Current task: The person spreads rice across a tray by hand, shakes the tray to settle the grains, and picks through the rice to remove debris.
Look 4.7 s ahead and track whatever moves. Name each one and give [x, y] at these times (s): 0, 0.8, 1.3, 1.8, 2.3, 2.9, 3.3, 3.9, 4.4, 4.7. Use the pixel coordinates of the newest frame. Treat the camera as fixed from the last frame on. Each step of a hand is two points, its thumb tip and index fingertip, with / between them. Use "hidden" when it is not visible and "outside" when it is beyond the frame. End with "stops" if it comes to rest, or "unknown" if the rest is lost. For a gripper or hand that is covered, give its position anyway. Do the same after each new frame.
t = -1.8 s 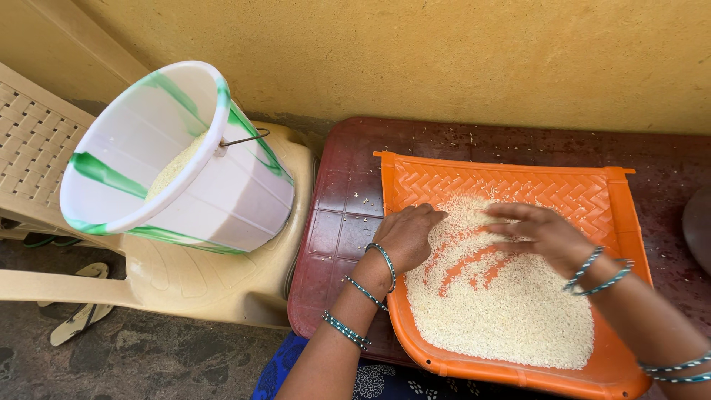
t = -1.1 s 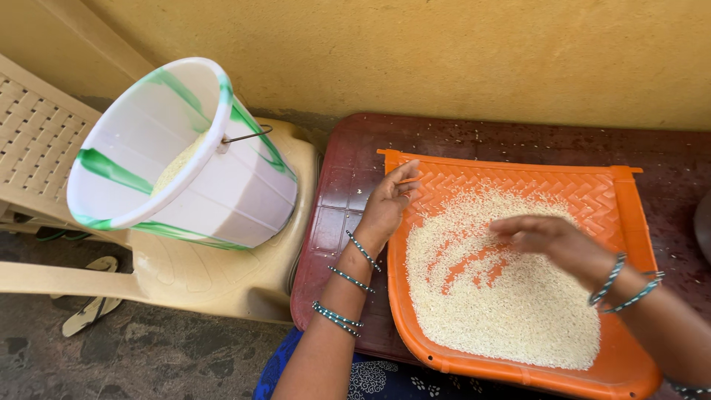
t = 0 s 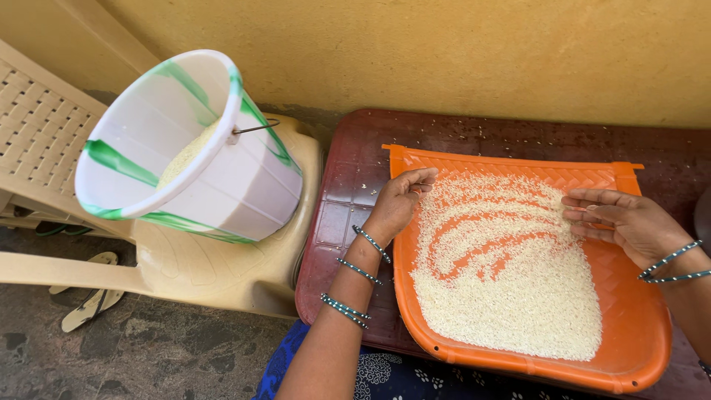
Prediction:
white rice grains: [505, 272] [498, 265] [497, 271] [498, 269] [502, 270] [502, 269] [500, 268] [496, 262] [494, 260] [499, 265]
left hand: [417, 198]/[435, 173] [466, 277]/[487, 270] [425, 213]/[429, 184] [428, 212]/[435, 187] [430, 213]/[437, 188] [433, 216]/[444, 192] [466, 240]/[474, 240] [446, 228]/[455, 210] [425, 208]/[427, 179] [425, 207]/[427, 180]
right hand: [590, 205]/[574, 198] [533, 293]/[505, 287] [620, 232]/[599, 208] [594, 288]/[575, 301] [617, 259]/[594, 255] [608, 250]/[580, 241] [615, 265]/[588, 257] [563, 258]/[540, 232] [571, 245]/[572, 231] [464, 240]/[466, 206]

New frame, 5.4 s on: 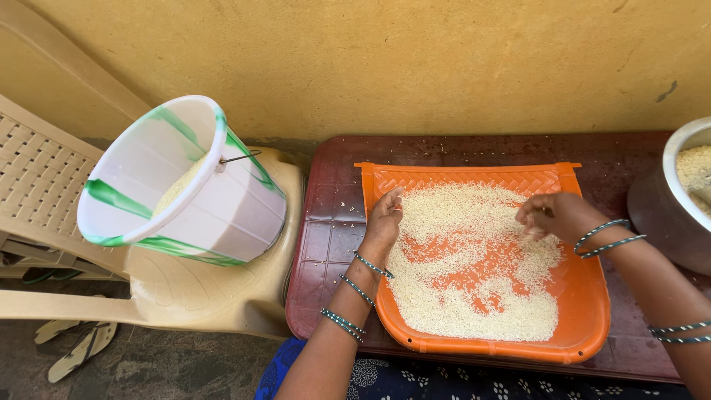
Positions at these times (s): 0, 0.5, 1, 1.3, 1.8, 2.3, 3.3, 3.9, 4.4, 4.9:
white rice grains: [471, 261] [472, 259] [474, 256] [472, 249] [471, 252] [471, 246] [473, 248] [472, 243] [479, 246] [476, 250]
left hand: [400, 210]/[400, 188] [400, 213]/[403, 190] [423, 219]/[430, 219] [441, 280]/[426, 295] [410, 204]/[415, 188] [406, 209]/[413, 188] [406, 210]/[415, 193] [407, 210]/[414, 193] [413, 205]/[419, 194] [409, 205]/[419, 197]
right hand: [527, 224]/[520, 222] [597, 141]/[580, 141] [539, 236]/[524, 221] [478, 318]/[463, 318] [548, 228]/[530, 214] [464, 316]/[442, 309] [582, 209]/[568, 193] [421, 311]/[405, 305] [473, 222]/[462, 209] [557, 214]/[542, 203]

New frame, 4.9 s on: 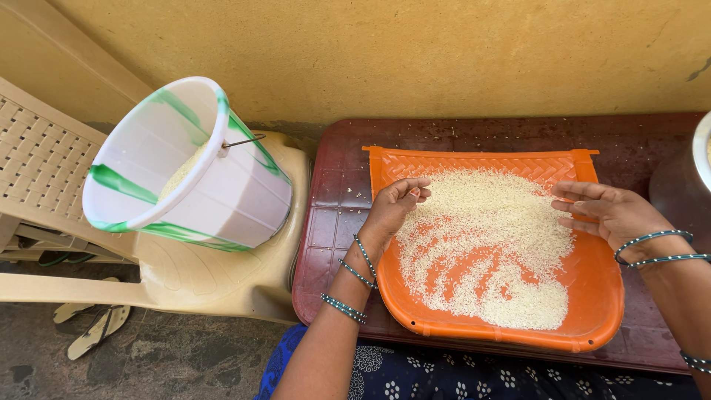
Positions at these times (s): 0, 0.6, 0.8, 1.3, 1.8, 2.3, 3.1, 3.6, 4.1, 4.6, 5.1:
white rice grains: [487, 239] [482, 233] [481, 232] [482, 235] [481, 233] [479, 234] [478, 230] stops
left hand: [418, 192]/[428, 184] [476, 274]/[483, 268] [479, 305]/[471, 307] [422, 219]/[431, 212] [425, 240]/[434, 241] [425, 239]/[433, 241] [422, 240]/[433, 238] [421, 238]/[434, 237] [422, 240]/[435, 238] [424, 248]/[426, 249] [427, 245]/[425, 248]
right hand: [575, 203]/[559, 191] [580, 296]/[563, 300] [551, 302]/[526, 302] [564, 242]/[545, 230] [485, 256]/[469, 248] [593, 219]/[571, 205] [556, 224]/[535, 210] [546, 293]/[524, 294] [571, 232]/[553, 225] [512, 232]/[493, 211] [536, 270]/[515, 262]

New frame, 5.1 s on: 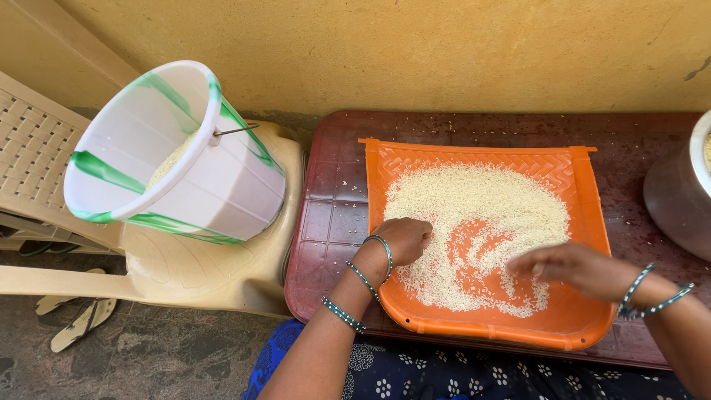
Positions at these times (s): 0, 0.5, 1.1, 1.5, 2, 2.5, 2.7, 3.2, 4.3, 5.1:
left hand: [423, 242]/[421, 246] [418, 225]/[436, 218] [409, 203]/[424, 173] [408, 203]/[424, 176] [411, 204]/[429, 182] [412, 207]/[432, 188] [412, 208]/[431, 190] [413, 209]/[433, 192] [412, 194]/[416, 166] [414, 195]/[419, 165]
right hand: [532, 270]/[511, 261] [445, 272]/[427, 264] [519, 244]/[501, 236] [539, 243]/[519, 226] [547, 294]/[532, 294] [560, 280]/[538, 286] [566, 240]/[533, 231] [526, 295]/[509, 301] [412, 290]/[398, 282] [439, 216]/[439, 214]

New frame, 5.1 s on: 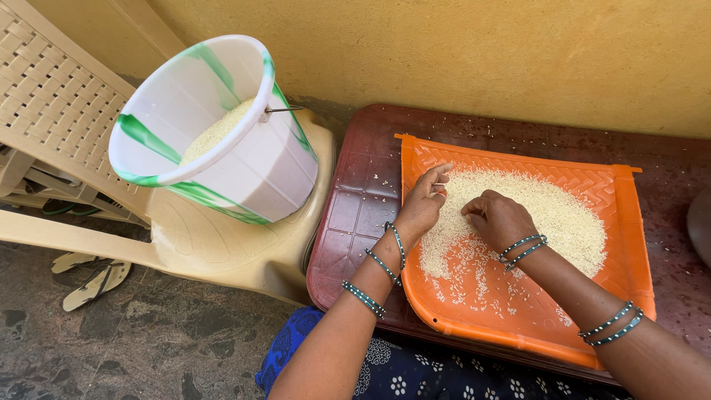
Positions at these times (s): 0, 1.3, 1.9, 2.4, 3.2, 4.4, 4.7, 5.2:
white rice grains: [511, 222] [516, 216] [515, 223] [511, 222] [505, 234] [515, 240] [515, 240] [507, 239]
right hand: [468, 219]/[468, 217] [492, 221]/[482, 204] [619, 230]/[612, 207] [577, 239]/[577, 224] [577, 224]/[572, 197] [618, 221]/[599, 211] [573, 223]/[558, 209] [457, 258]/[457, 257]

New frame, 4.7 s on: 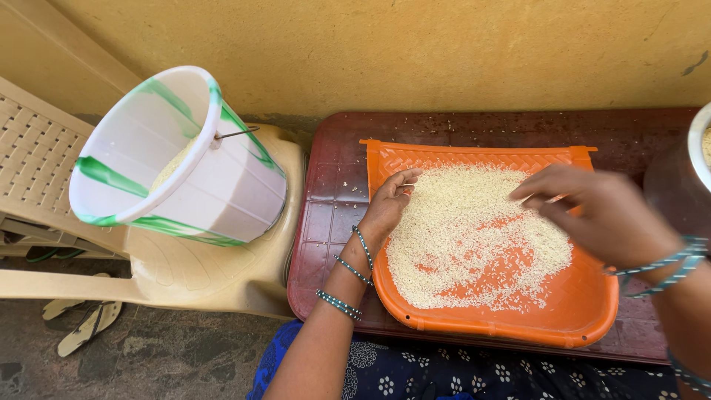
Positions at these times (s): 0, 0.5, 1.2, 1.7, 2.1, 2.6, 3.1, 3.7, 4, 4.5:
right hand: [529, 207]/[514, 195] [432, 252]/[433, 251] [462, 230]/[456, 235] [474, 252]/[464, 250] [510, 234]/[503, 237] [513, 267]/[504, 276] [551, 237]/[541, 234] [481, 199]/[462, 183] [450, 210]/[428, 194] [532, 242]/[529, 245]

